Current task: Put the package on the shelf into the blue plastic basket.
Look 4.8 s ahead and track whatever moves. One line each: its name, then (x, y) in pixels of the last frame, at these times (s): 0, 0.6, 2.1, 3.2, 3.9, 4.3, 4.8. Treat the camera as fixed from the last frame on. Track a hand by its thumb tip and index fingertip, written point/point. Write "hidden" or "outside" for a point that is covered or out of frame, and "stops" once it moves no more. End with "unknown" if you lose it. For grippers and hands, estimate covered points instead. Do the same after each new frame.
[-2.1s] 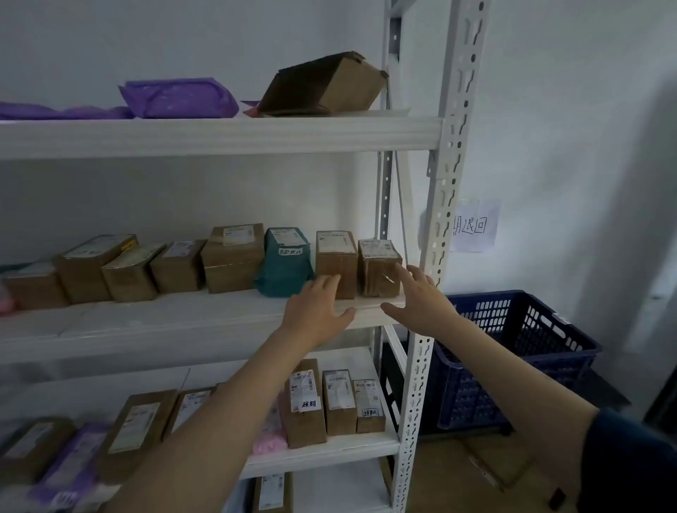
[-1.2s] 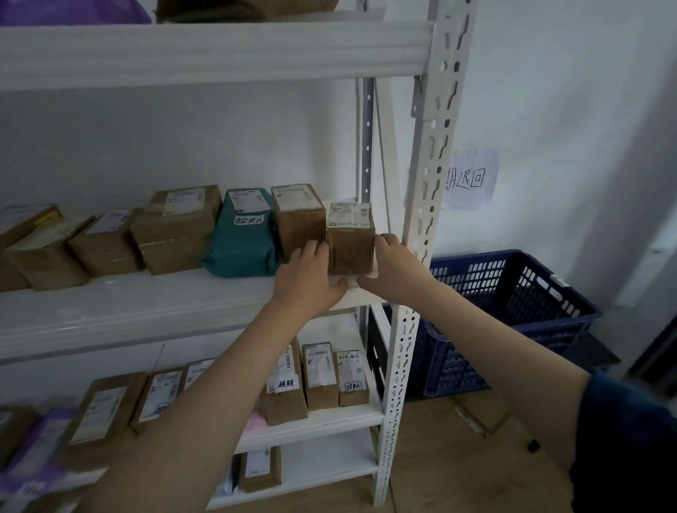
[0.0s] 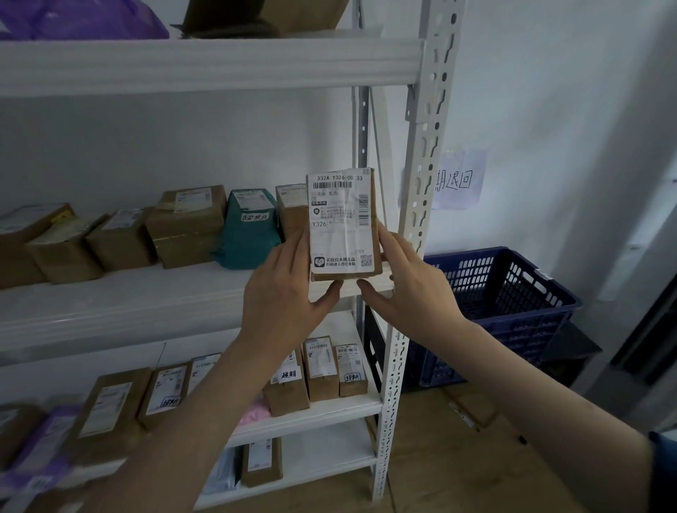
small taped cardboard box: (344, 224) (363, 234) (343, 227) (353, 225) stops
tall cardboard box with white label: (293, 209) (293, 209) (293, 209) (296, 250) (297, 237) (290, 248) (299, 250)
left hand: (340, 280)/(308, 229) (367, 271)/(343, 225) (277, 236)/(252, 219) (292, 276)/(272, 256) (300, 286)/(269, 238) (291, 304)/(257, 255) (301, 287)/(276, 245)
right hand: (360, 283)/(374, 217) (368, 267)/(377, 234) (321, 241)/(333, 217) (313, 273)/(320, 240) (317, 288)/(329, 224) (314, 305)/(325, 241) (310, 285)/(319, 234)

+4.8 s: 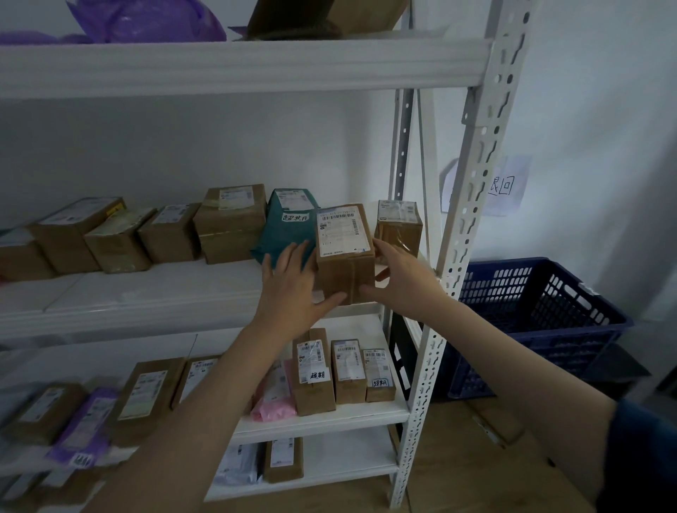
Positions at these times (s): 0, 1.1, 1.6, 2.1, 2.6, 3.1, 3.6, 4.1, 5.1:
tall cardboard box with white label: (345, 253) (358, 227) stops
teal plastic-wrapped package: (288, 223) (288, 223) (288, 223) (291, 234) (288, 259) (295, 258) (288, 238) (356, 264) (579, 305)
left hand: (345, 290)/(319, 247) (335, 260)/(321, 244) (262, 274)/(244, 247) (284, 280)/(270, 273) (280, 302)/(251, 263) (301, 312)/(285, 253) (302, 319)/(266, 255) (365, 358)/(333, 282) (596, 396)/(543, 314)
right hand: (355, 288)/(364, 237) (376, 257)/(387, 276) (316, 268)/(332, 263) (312, 267)/(323, 269) (304, 306)/(328, 265) (301, 308)/(319, 268) (303, 321)/(319, 259) (361, 358)/(388, 288) (586, 398)/(615, 330)

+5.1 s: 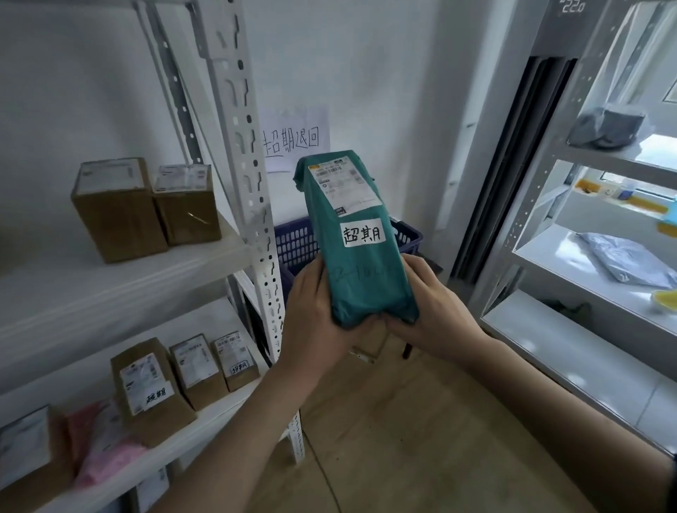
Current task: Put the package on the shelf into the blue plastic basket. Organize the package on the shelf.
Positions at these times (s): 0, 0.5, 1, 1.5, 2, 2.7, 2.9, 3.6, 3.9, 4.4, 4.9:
teal plastic-wrapped package: (358, 238) (338, 226) (322, 227) (316, 237) (317, 243) (315, 273) (315, 279) (308, 267) (308, 267) hidden hidden
left hand: (383, 312)/(337, 254) (359, 278)/(325, 237) (342, 261)/(317, 238) (339, 266)/(309, 247) (340, 267)/(310, 254) (334, 292)/(311, 292) (327, 295)/(308, 288) (320, 263)/(304, 247) (277, 281)/(251, 262) outside outside
right hand: (379, 316)/(387, 251) (353, 280)/(358, 233) (343, 258)/(336, 229) (340, 266)/(326, 236) (342, 268)/(327, 241) (339, 292)/(317, 268) (334, 290)/(311, 266) (312, 251)/(293, 232) (298, 262)/(275, 258) (39, 275)/(28, 239) outside

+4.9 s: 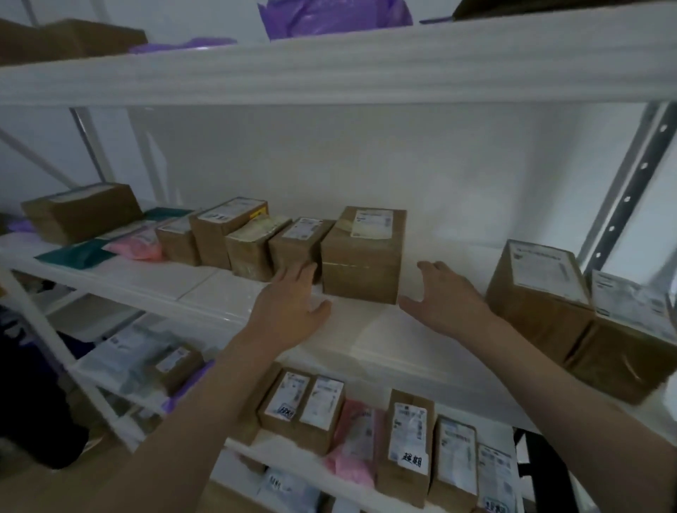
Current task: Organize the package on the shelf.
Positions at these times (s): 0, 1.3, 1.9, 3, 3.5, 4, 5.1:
large cardboard box with yellowish tape: (364, 254) (365, 301) (385, 244) (433, 270) (432, 260) (430, 268) (430, 268)
small plain cardboard box with label: (299, 245) (299, 245) (299, 245) (299, 245) (299, 245) (299, 245) (299, 224)
left hand: (330, 296)/(314, 260) (323, 357)/(336, 288) (340, 324)/(322, 243) (411, 311)/(403, 256) (312, 279)/(313, 252) (275, 272)/(279, 243) (286, 263)/(278, 215)
right hand: (397, 295)/(419, 268) (346, 364)/(382, 307) (374, 336)/(419, 252) (423, 316)/(484, 268) (359, 285)/(379, 256) (306, 279)/(335, 250) (311, 265)/(328, 216)

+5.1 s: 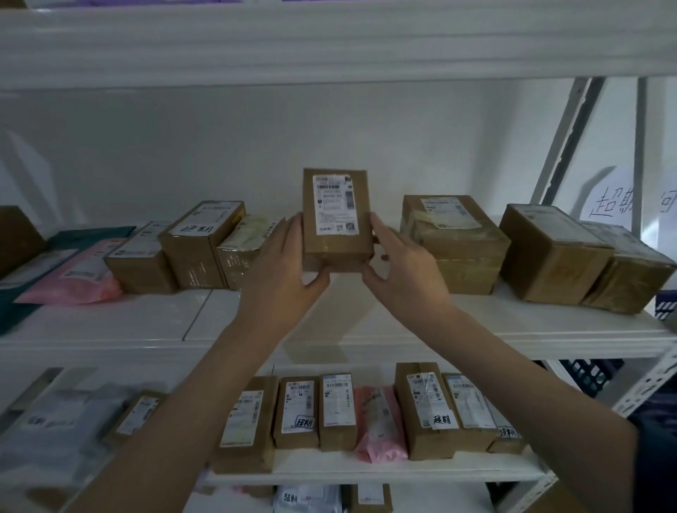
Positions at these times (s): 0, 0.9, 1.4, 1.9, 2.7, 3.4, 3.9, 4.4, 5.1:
small plain cardboard box with label: (336, 220) (353, 256) (386, 249) stops
small cardboard box with yellowed label: (248, 250) (248, 250) (248, 250) (248, 250) (267, 251) (278, 264) (286, 232) (272, 222) (298, 256)
left hand: (329, 264)/(307, 214) (346, 289)/(328, 245) (364, 283)/(351, 246) (221, 296)/(216, 272) (271, 279)/(260, 266) (290, 301)/(278, 267) (298, 278)/(281, 230) (291, 274)/(268, 223) (316, 291)/(304, 255)
right hand: (363, 262)/(374, 206) (374, 271)/(375, 233) (402, 285)/(412, 283) (289, 287)/(305, 263) (288, 289)/(294, 263) (285, 299)/(297, 260) (298, 277)/(313, 223) (293, 275)/(310, 212) (313, 285)/(328, 267)

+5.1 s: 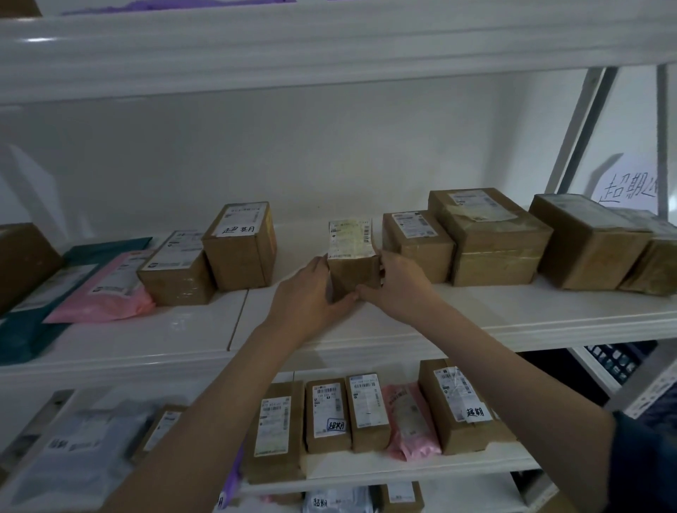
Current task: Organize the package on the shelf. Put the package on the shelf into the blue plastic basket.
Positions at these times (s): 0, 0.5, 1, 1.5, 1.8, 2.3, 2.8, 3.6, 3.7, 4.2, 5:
small cardboard box with yellowed label: (352, 257) (378, 247) (287, 249) (287, 249) (287, 249) (287, 249) (287, 249) (287, 249) (287, 249) (287, 249) hidden
cardboard box with handwritten sticker: (240, 245) (240, 245) (240, 245) (240, 245) (240, 245) (254, 245) (278, 265) (237, 178) (239, 186) (364, 245) outside
left hand: (358, 292)/(341, 256) (368, 279)/(353, 254) (269, 318)/(267, 291) (190, 278)/(183, 263) (210, 272)/(198, 251) (243, 276)/(232, 239) (259, 305)/(251, 264) (231, 259)/(202, 207) (230, 261)/(201, 209) (339, 319)/(324, 256) outside
right hand: (355, 286)/(366, 267) (386, 305)/(393, 285) (293, 302)/(305, 279) (265, 280)/(280, 257) (263, 271)/(276, 241) (265, 270)/(270, 257) (288, 298)/(302, 270) (268, 252)/(280, 188) (269, 257)/(280, 196) (375, 324)/(402, 264) outside

